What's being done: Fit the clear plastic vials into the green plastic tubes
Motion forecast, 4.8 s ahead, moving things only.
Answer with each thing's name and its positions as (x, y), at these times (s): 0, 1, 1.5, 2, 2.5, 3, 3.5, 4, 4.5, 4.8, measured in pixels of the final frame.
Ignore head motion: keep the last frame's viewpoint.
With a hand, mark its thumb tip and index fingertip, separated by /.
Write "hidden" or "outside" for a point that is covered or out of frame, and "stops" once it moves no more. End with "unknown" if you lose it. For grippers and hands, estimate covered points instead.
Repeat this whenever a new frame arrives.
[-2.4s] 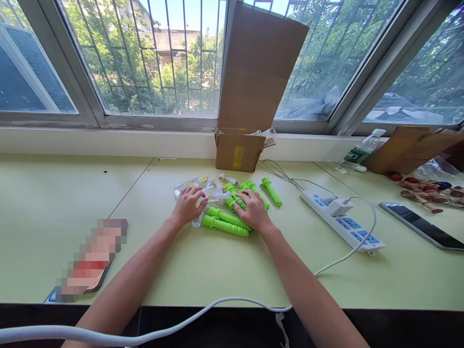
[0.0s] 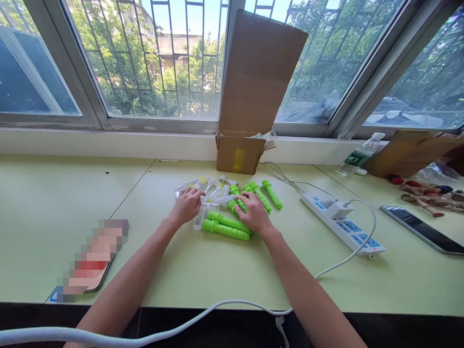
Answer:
bunch of small yellow rings: hidden (209, 198) (221, 205) (221, 206) (220, 205) (221, 206) (221, 205) (221, 206) (229, 202) (229, 203)
left hand: (199, 199)/(207, 197) (205, 198)/(205, 195) (217, 206)/(219, 204) (216, 207)/(215, 208) (216, 206)/(213, 209) (218, 207)/(216, 209) (219, 210)/(217, 211) (215, 207)/(215, 208) (212, 207)/(212, 204) (220, 209)/(216, 206)
right hand: (236, 206)/(235, 199) (234, 204)/(232, 196) (226, 208)/(222, 204) (226, 209)/(223, 207) (223, 210)/(222, 209) (224, 210)/(222, 208) (226, 209)/(224, 207) (225, 210)/(222, 209) (228, 208)/(229, 210) (227, 209)/(229, 210)

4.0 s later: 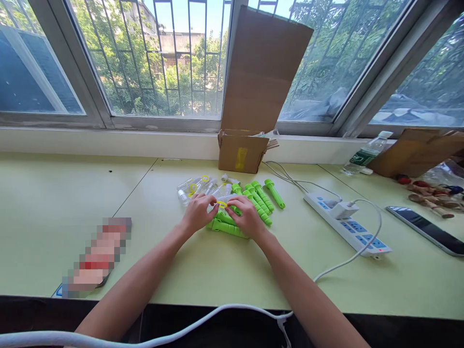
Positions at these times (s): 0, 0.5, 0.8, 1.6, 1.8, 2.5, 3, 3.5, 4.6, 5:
bunch of small yellow rings: (223, 205) (231, 202) stops
left hand: (217, 206)/(217, 207) (214, 206)/(214, 203) (222, 208)/(218, 205) (220, 198)/(215, 206) (221, 199)/(214, 210) (214, 200)/(218, 202) (225, 199)/(225, 195) (226, 198)/(224, 195) (225, 203)/(226, 202) (224, 201)/(226, 197)

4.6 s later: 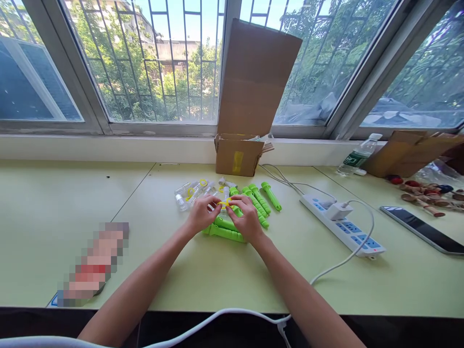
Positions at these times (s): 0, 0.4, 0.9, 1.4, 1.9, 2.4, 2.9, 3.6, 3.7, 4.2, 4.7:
bunch of small yellow rings: (226, 203) (226, 204) (230, 207) (240, 200) (238, 201) (234, 202) (237, 201) (239, 201) stops
left hand: (222, 207)/(223, 206) (221, 205)/(222, 201) (220, 206)/(218, 204) (191, 194)/(194, 190) (190, 193)/(192, 191) (203, 192)/(201, 191) (231, 207)/(231, 205) (186, 202)/(189, 205) (186, 198)/(188, 201) (223, 203)/(222, 200) (223, 205)/(220, 199)
right hand: (228, 208)/(226, 206) (226, 211)/(223, 207) (226, 210)/(229, 215) (242, 198)/(241, 201) (242, 197)/(232, 195) (236, 200)/(226, 199) (233, 202)/(230, 203) (235, 201)/(231, 203) (235, 201)/(231, 202) (230, 205)/(227, 202) (228, 207)/(228, 206)

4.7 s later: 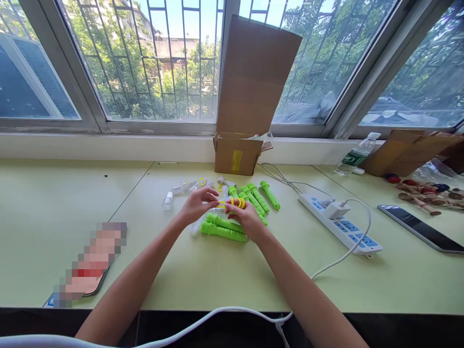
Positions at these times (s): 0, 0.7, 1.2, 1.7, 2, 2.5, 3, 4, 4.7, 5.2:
bunch of small yellow rings: (239, 203) (237, 203) (239, 203) (227, 209) (227, 209) (238, 203) stops
left hand: (221, 204)/(218, 198) (221, 204)/(219, 202) (220, 211)/(215, 211) (211, 208)/(213, 208) (212, 208)/(214, 206) (226, 202)/(221, 206) (230, 211)/(231, 207) (203, 183)/(204, 186) (203, 179)/(202, 179) (189, 185)/(188, 187)
right hand: (227, 206)/(226, 205) (225, 206)/(222, 204) (227, 202)/(226, 207) (216, 216)/(217, 215) (216, 214)/(222, 217) (227, 203)/(228, 206) (230, 201)/(228, 204) (234, 201)/(231, 201) (241, 196)/(241, 198) (242, 196)/(241, 201)

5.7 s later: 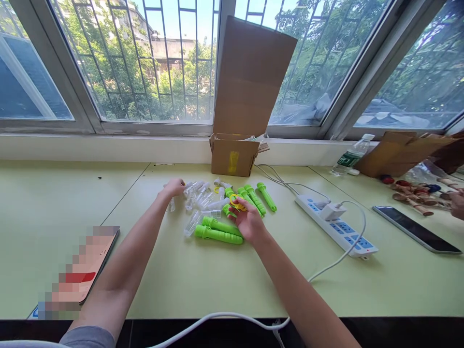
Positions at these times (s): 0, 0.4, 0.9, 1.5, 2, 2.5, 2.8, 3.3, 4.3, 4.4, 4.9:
small yellow ring: hidden hidden (206, 174) (223, 201) (223, 208) (220, 203) hidden hidden hidden hidden hidden
right hand: (238, 198)/(237, 204) (238, 198)/(237, 203) (234, 200)/(232, 201) (227, 204)/(227, 202) (227, 203)/(226, 205) (224, 206)/(225, 205) (222, 207)/(224, 207) (223, 208)/(221, 207) (237, 199)/(234, 201) stops

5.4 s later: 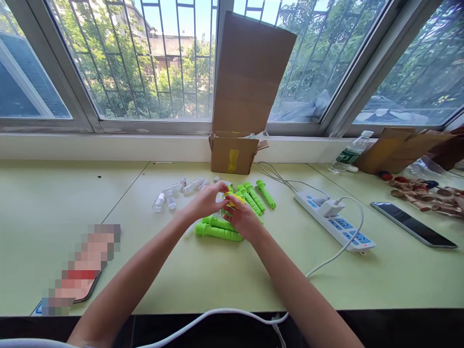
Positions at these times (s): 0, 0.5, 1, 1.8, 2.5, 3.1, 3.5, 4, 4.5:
bunch of small yellow rings: (235, 198) (239, 197) (238, 198) (237, 198) (234, 199) (230, 202) (224, 204) (177, 180) (153, 188)
left hand: (228, 202)/(231, 193) (222, 186)/(220, 186) (217, 189)/(217, 186) (212, 187)/(214, 186) (228, 206)/(231, 197) (230, 214)/(237, 202) (232, 212)/(235, 204) (184, 189)/(181, 183) (160, 198)/(155, 192)
right hand: (231, 197)/(228, 197) (236, 195)/(236, 196) (236, 196)/(235, 196) (235, 196)/(235, 196) (229, 199)/(227, 198) (225, 206)/(221, 204) (227, 202)/(220, 203) (232, 198)/(223, 196) (232, 199)/(223, 196)

